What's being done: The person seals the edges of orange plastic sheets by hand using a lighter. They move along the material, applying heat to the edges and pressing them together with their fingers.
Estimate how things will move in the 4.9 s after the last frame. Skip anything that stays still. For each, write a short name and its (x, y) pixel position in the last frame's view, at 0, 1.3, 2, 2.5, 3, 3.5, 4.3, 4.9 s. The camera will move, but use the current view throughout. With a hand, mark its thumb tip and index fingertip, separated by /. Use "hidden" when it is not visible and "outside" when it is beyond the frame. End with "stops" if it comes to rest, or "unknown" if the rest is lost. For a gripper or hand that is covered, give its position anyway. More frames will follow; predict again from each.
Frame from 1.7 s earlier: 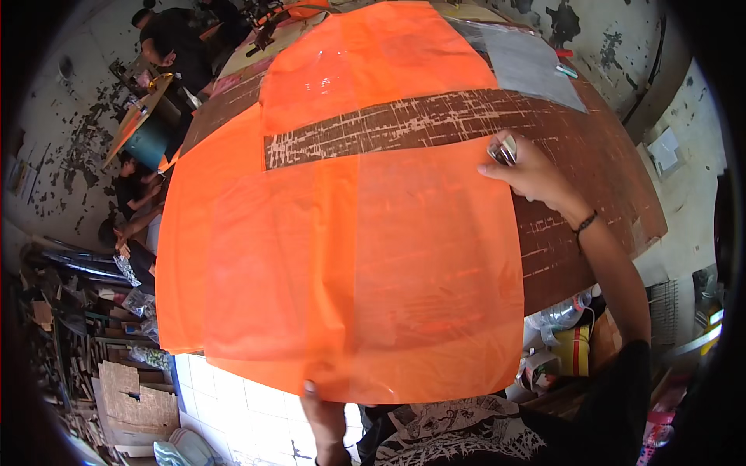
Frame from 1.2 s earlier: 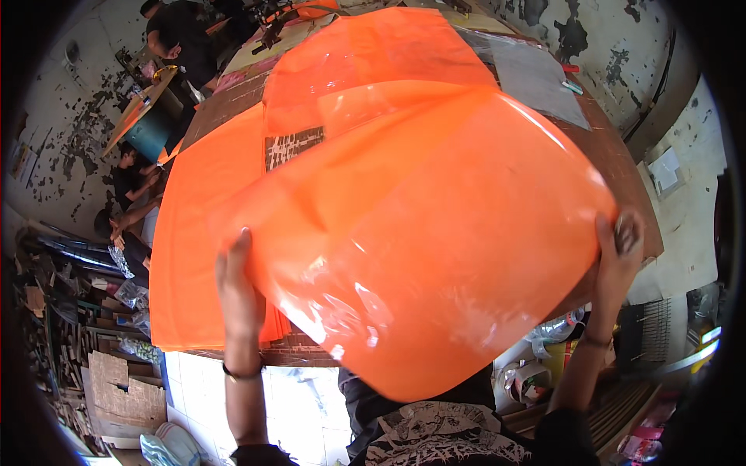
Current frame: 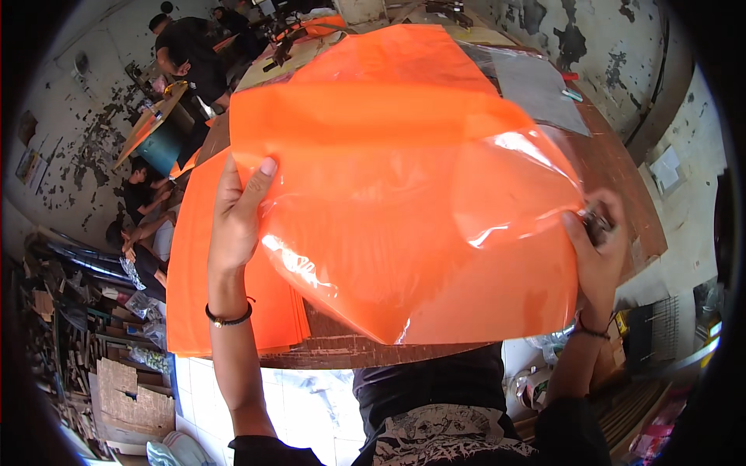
orange sheet with clear plastic overlay: (402, 198) (420, 221) (421, 214) (407, 181) (404, 208) (409, 213) (419, 215) (421, 211)
small metal stapler: (596, 221) (551, 234) (445, 114) (507, 78) (564, 277) (559, 357) (516, 363) (540, 353)
left hand: (266, 159)/(269, 129) (333, 190)/(324, 179) (345, 204)/(339, 179) (326, 194)/(314, 173) (338, 230)/(310, 177) (338, 256)/(304, 197) (368, 370)/(339, 361) (385, 347)/(418, 364)
right hand: (568, 211)/(585, 197) (534, 243)/(540, 228) (437, 120)/(450, 108) (495, 79)/(491, 60) (539, 277)/(544, 266) (546, 333)/(549, 331) (496, 377)/(489, 369) (513, 347)/(505, 346)

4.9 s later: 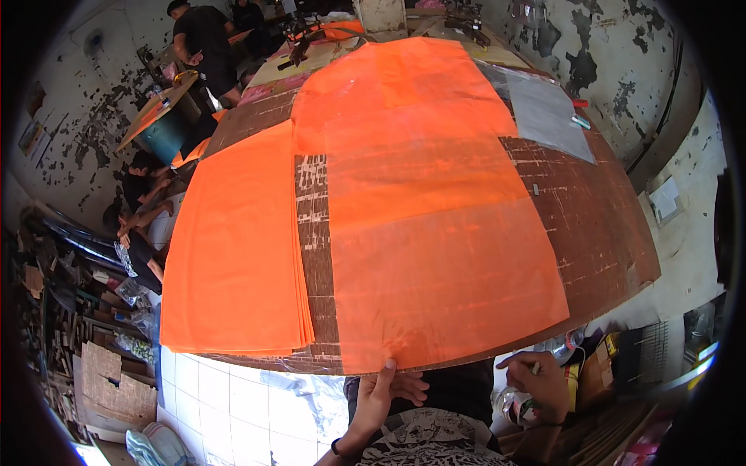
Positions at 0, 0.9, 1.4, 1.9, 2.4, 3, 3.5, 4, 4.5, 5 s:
orange sheet with clear plastic overlay: (431, 227) (426, 222) (422, 230) (433, 231) (438, 228) (430, 224) (424, 224) (429, 220) (422, 208) (417, 231)
small metal stapler: (535, 369) (383, 285) (379, 294) (566, 310) (542, 203) (545, 262) (554, 265) (561, 270) (391, 257) (511, 333)
left hand: (387, 357)/(417, 375) (395, 366)/(393, 340) (399, 379)/(392, 347) (376, 369)/(379, 359) (386, 366)/(380, 363) (391, 362)/(379, 332) (403, 372)/(377, 317) (403, 372)/(379, 317) (392, 368)/(364, 325) (392, 378)/(346, 330)
right hand: (510, 363)/(502, 362) (388, 270)/(372, 262) (385, 279)/(359, 272) (569, 320)/(541, 316) (539, 202)/(531, 201) (530, 268)/(523, 264) (537, 273)/(533, 268) (544, 273)/(540, 265) (389, 250)/(365, 239) (512, 326)/(479, 325)

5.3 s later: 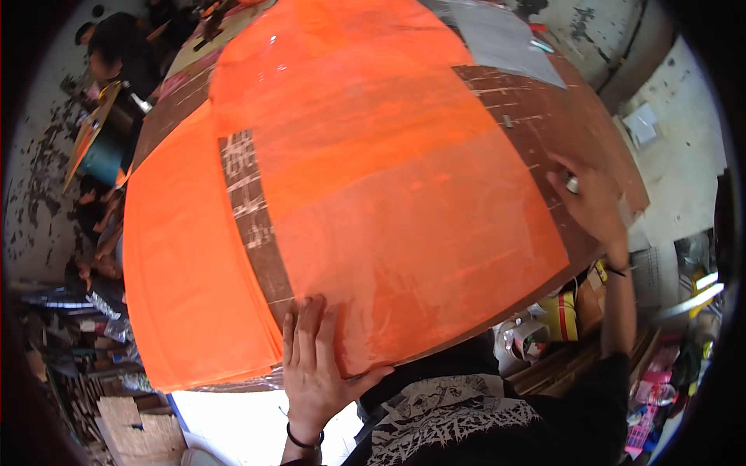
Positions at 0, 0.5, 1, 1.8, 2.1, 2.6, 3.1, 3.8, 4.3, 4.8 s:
orange sheet with clear plastic overlay: (390, 186) (410, 187) (420, 194) (388, 243) (398, 242) (406, 246) (399, 260) (415, 243) (400, 255) (399, 268)
small metal stapler: (572, 183) (553, 180) (604, 289) (571, 313) (565, 314) (508, 364) (481, 392) (578, 315) (569, 321) (474, 388)
left hand: (390, 364)/(331, 309) (387, 364)/(345, 317) (317, 358)/(333, 347) (339, 391)/(335, 374) (321, 397)/(324, 369) (444, 358)/(455, 343) (443, 366)/(451, 362) (438, 361)/(446, 363) (440, 364)/(450, 363) (443, 361)/(454, 360)
right hand: (554, 178)/(551, 157) (539, 176)/(539, 160) (590, 265)/(589, 259) (553, 296)/(557, 285) (548, 298)/(544, 296) (524, 332)/(513, 322) (497, 370)/(473, 353) (560, 304)/(568, 290) (575, 299)/(562, 295) (487, 373)/(463, 366)

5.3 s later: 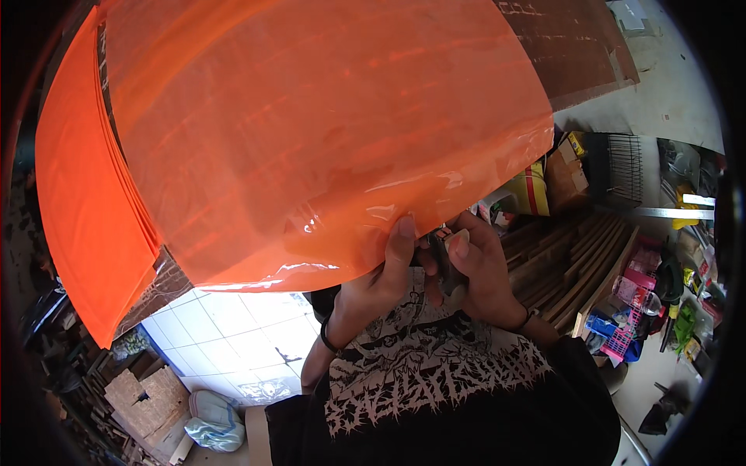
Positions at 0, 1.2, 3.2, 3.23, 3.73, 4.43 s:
orange sheet with clear plastic overlay: (309, 87) (297, 111) (304, 107) (304, 108) (302, 109) (302, 44)
small metal stapler: (446, 260) (443, 257) (448, 258) (448, 258) (446, 260) (578, 81)
left hand: (404, 221)/(419, 214) (418, 218)/(425, 214) (416, 222)/(425, 211) (417, 223)/(426, 213) (425, 227)/(434, 228) (285, 296)/(284, 264)
right hand: (448, 235)/(423, 221) (447, 230)/(424, 207) (447, 231)/(425, 212) (446, 231)/(425, 211) (437, 228)/(426, 206) (555, 67)/(557, 56)

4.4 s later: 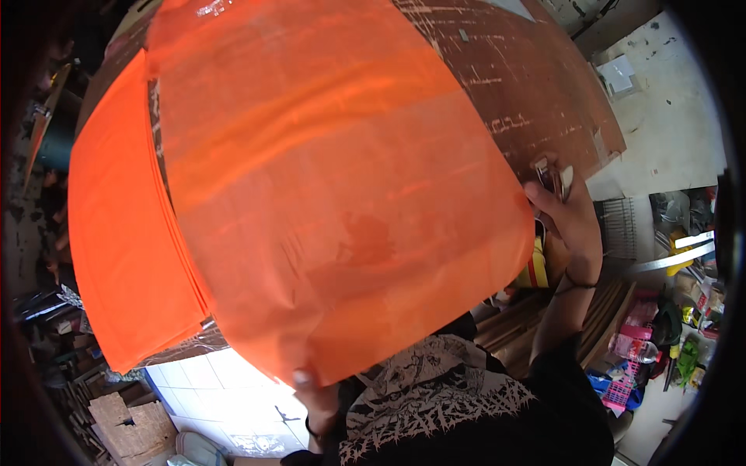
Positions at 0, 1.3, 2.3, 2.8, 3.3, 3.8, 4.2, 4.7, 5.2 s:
orange sheet with clear plastic overlay: (332, 163) (282, 139) (287, 104) (298, 119) (289, 114) (330, 117) (315, 119) (325, 155) (327, 171)
small metal stapler: (552, 181) (492, 29) (501, 33) (497, 32) (497, 152) (548, 171) (544, 220) (442, 292) (402, 332)
left hand: (306, 359)/(306, 333) (106, 151)/(112, 149) (104, 85)/(114, 80) (127, 102)/(135, 98) (139, 117)/(146, 114) (161, 146)/(156, 134) (256, 310)/(199, 277) (302, 335)/(307, 316) (357, 309)/(371, 305)
right hand: (532, 174)/(538, 158) (477, 30)/(487, 24) (490, 29)/(499, 21) (487, 28)/(495, 21) (478, 147)/(481, 107) (532, 163)/(540, 121) (511, 205)/(515, 204) (408, 286)/(403, 290) (409, 325)/(385, 304)

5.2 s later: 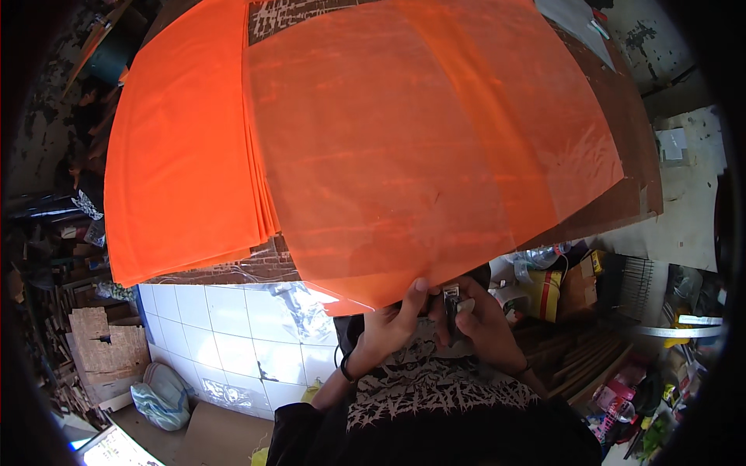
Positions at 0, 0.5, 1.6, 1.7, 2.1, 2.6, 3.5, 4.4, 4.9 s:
orange sheet with clear plastic overlay: (425, 140) (417, 157) (405, 170) (404, 170) (404, 169) (404, 171) (421, 135) (526, 61) hidden
small metal stapler: (451, 309) (448, 306) (435, 316) (435, 318) (433, 316) (434, 317) (617, 216) (649, 168) hidden
left hand: (414, 276)/(425, 277) (419, 274)/(428, 267) (411, 282)/(426, 285) (411, 283)/(428, 287) (412, 281)/(427, 287) (410, 283)/(428, 285) (374, 293)/(387, 291) (195, 115)/(212, 88) unknown
right hand: (465, 301)/(438, 280) (447, 298)/(439, 280) (430, 300)/(423, 276) (428, 299)/(423, 274) (425, 297)/(421, 272) (424, 296)/(421, 273) (583, 196)/(604, 193) (642, 135)/(651, 151) unknown

